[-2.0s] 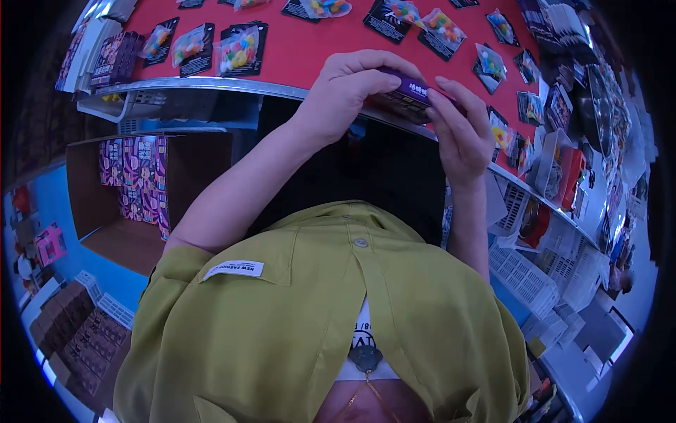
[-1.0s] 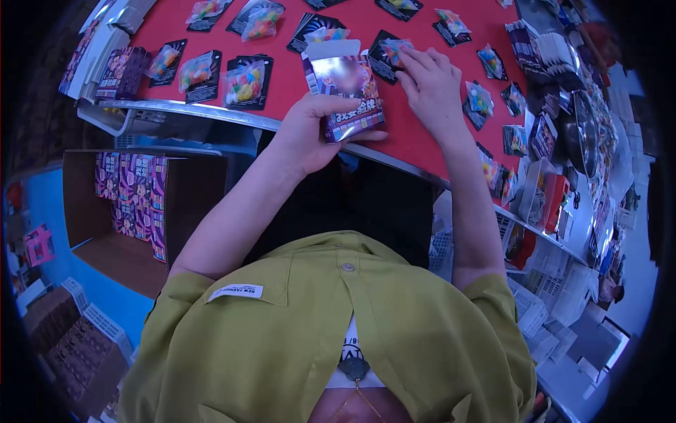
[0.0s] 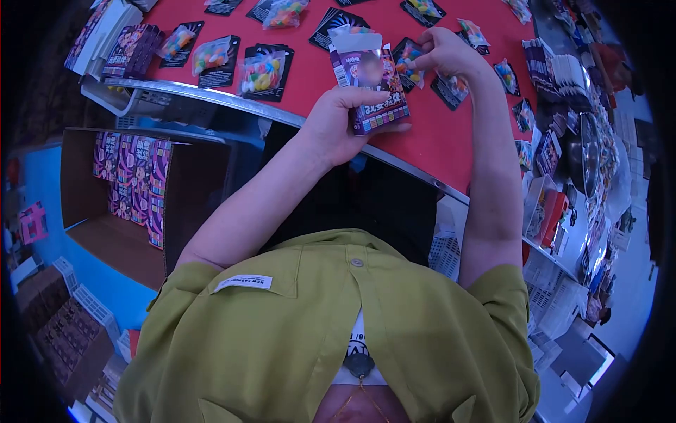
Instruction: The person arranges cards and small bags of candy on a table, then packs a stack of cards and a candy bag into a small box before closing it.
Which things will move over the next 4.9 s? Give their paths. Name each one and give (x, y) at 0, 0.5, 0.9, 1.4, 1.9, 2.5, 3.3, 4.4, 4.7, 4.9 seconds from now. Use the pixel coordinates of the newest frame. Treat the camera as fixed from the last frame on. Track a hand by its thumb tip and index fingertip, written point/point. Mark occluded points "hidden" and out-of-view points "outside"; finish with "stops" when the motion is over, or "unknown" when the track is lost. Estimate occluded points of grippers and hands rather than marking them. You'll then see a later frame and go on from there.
purple printed small box: (372, 87) (377, 105) (403, 144) (423, 126) (419, 128) (413, 130) (413, 136) (134, 17) (145, 36) (142, 46)
stack of black cards: (407, 61) (443, 64) (441, 81) hidden hidden hidden hidden hidden hidden hidden
small bag of colorful candy: (411, 62) (455, 64) (455, 75) hidden hidden hidden hidden hidden hidden hidden
left hand: (384, 91)/(392, 77) (383, 104)/(399, 99) (411, 139)/(426, 140) (417, 142)/(427, 104) (409, 106)/(420, 100) (404, 127)/(423, 102) (403, 133)/(410, 112) (156, 33)/outside (139, 50)/(138, 16) (141, 48)/(143, 22)
right hand: (410, 64)/(419, 38) (459, 65)/(460, 43) (459, 70)/(459, 50) (435, 127)/(432, 117) (477, 148)/(481, 114) (431, 139)/(438, 121) (431, 147)/(436, 134) (442, 132)/(441, 113) (440, 138)/(435, 125) (434, 141)/(432, 129)

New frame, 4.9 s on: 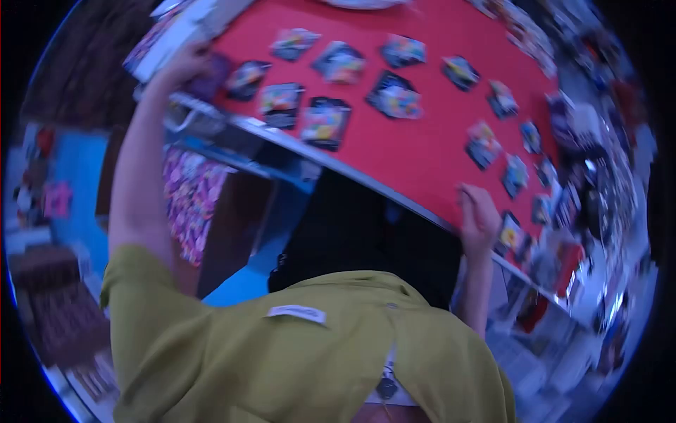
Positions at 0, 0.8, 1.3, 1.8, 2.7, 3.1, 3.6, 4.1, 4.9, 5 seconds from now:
purple printed small box: hidden (574, 200) (586, 187) (459, 182) (452, 212) (466, 189) (442, 187) (445, 192) (442, 201) (443, 201)
left hand: (210, 73)/(213, 47) (307, 58)/(309, 25) (500, 185)/(490, 143) (467, 181)/(477, 178) (454, 184)/(453, 191) (447, 180)/(457, 152) (434, 155)/(441, 154) (439, 167)/(455, 155) (431, 187)/(440, 178) (429, 189)/(440, 178)
right hand: (464, 198)/(463, 188) (562, 201)/(562, 199) (569, 192)/(571, 195) (458, 172)/(478, 148) (449, 228)/(469, 211) (466, 201)/(491, 177) (458, 189)/(462, 166) (475, 192)/(468, 166) (463, 204)/(465, 192) (462, 205)/(464, 194)

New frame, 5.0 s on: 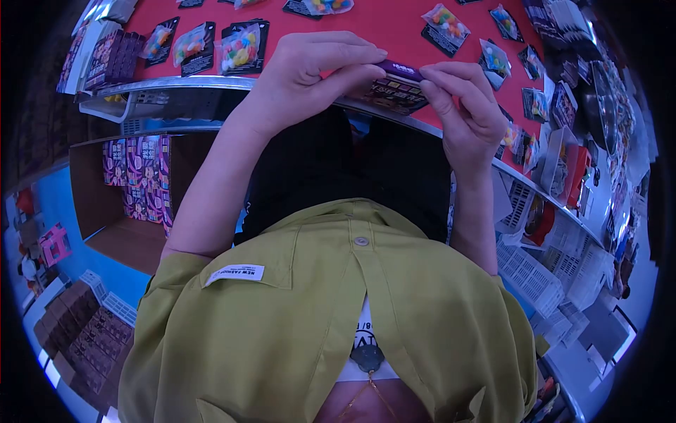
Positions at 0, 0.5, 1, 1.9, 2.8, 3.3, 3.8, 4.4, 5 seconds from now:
purple printed small box: (393, 87) (419, 65) (417, 43) (417, 33) (411, 81) (415, 52) (421, 68) (418, 75) (413, 81)
stack of black cards: (443, 37) (443, 37) (443, 36) (445, 32) (449, 26) (427, 27) hidden hidden hidden
small bag of colorful candy: (446, 22) (446, 22) (444, 21) (441, 37) (448, 20) hidden hidden hidden hidden
left hand: (369, 76)/(380, 58) (356, 53)/(364, 66) (429, 38)/(433, 39) (431, 27)/(427, 28) (412, 80)/(440, 82) (414, 90)/(428, 55) (398, 48)/(418, 36) (399, 49)/(421, 43) (407, 77)/(410, 58)
right hand: (423, 89)/(422, 72) (431, 98)/(446, 87) (449, 28)/(459, 10) (453, 31)/(462, 14) (467, 16)/outside (449, 49)/(442, 28) (458, 90)/(458, 62) (457, 81)/(453, 61) (439, 92)/(444, 80)

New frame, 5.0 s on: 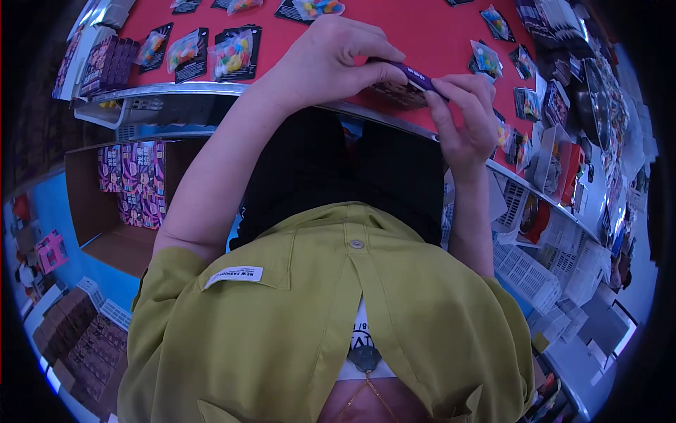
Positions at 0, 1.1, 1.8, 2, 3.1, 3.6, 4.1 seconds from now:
purple printed small box: (404, 85) outside (109, 56) (107, 60) (93, 65) stops
purple printed small box: hidden hidden hidden hidden (565, 96) (434, 38) (397, 112)
left hand: (398, 80)/(401, 62) (266, 20)/outside (111, 58)/(107, 35) (110, 60)/(108, 40) (283, 19)/outside (461, 84)/(409, 14) (419, 121)/(422, 92)
right hand: (430, 95)/(435, 83) (411, 73)/(412, 49) (393, 92)/(392, 80) (391, 91)/(390, 79) (554, 97)/(552, 97) (463, 81)/(471, 61) (426, 74)/(426, 45)

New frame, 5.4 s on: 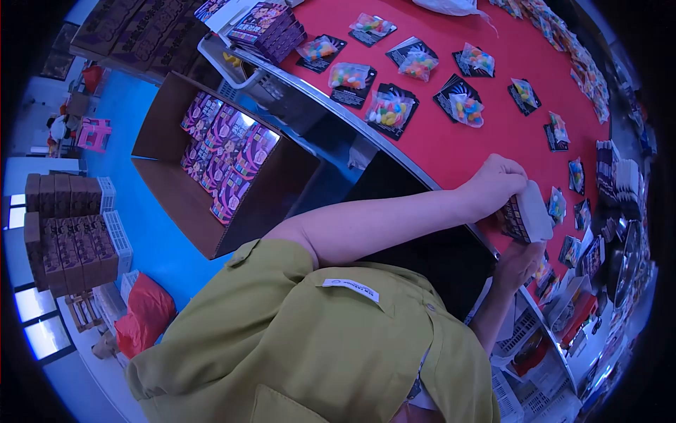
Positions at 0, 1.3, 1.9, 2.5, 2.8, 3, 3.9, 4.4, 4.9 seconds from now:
purple printed small box: (523, 215) (507, 213) (505, 215) (503, 220) (498, 225) (495, 222) (503, 246) (503, 226) (497, 239)
stack of black cards: (535, 265) (535, 265) (535, 265) (535, 265) (530, 263) (531, 264) (546, 211) (526, 196) (518, 202)
small bag of colorful candy: (539, 267) (539, 267) (539, 267) (539, 267) (536, 264) (536, 264) (546, 225) (550, 229) (536, 220)
left hand: (520, 187)/(527, 196) (510, 204)/(517, 196) (495, 205)/(514, 198) (512, 211)/(520, 215) (504, 236)/(514, 217) (502, 228)/(508, 214) (516, 251)/(514, 249) (517, 240)/(519, 229) (502, 254)/(512, 239)
right hand: (530, 240)/(538, 221) (521, 223)/(526, 212) (513, 225)/(521, 213) (528, 266)/(550, 254) (534, 253)/(549, 247) (534, 254)/(548, 249) (545, 215)/(557, 198) (551, 223)/(564, 200) (549, 218)/(559, 209)

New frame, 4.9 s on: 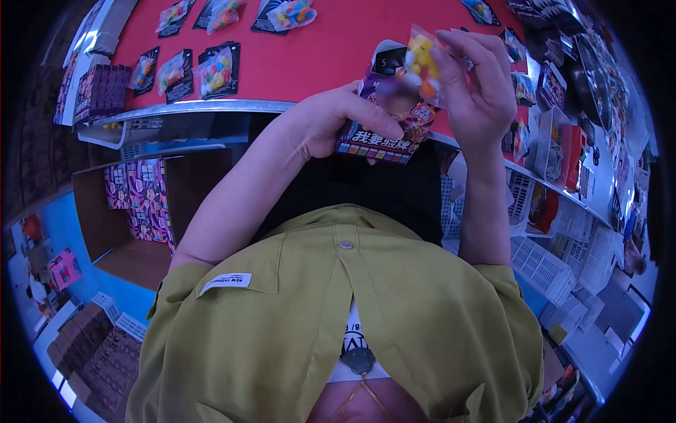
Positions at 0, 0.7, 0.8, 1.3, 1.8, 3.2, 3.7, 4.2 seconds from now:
purple printed small box: (389, 118) (390, 127) (388, 123) (388, 114) (394, 68) (380, 85) (388, 92) (382, 90)
stack of black cards: (390, 61) (389, 67) (387, 64) (397, 78) (388, 57) hidden hidden hidden
small bag of colorful candy: (424, 66) (422, 68) (417, 68) (411, 88) hidden hidden hidden hidden
left hand: (400, 132)/(416, 107) (406, 145)/(413, 111) (404, 144)/(410, 109) (398, 147)/(413, 105) (394, 97)/(401, 60) (353, 73)/(384, 55) (375, 94)/(372, 74) (377, 90)/(369, 74)
right hand: (443, 54)/(448, 35) (421, 81)/(425, 28) (418, 81)/(421, 35) (422, 85)/(414, 60) (424, 75)/(416, 62) (420, 87)/(421, 63) (415, 100)/(412, 81) (423, 91)/(417, 76)

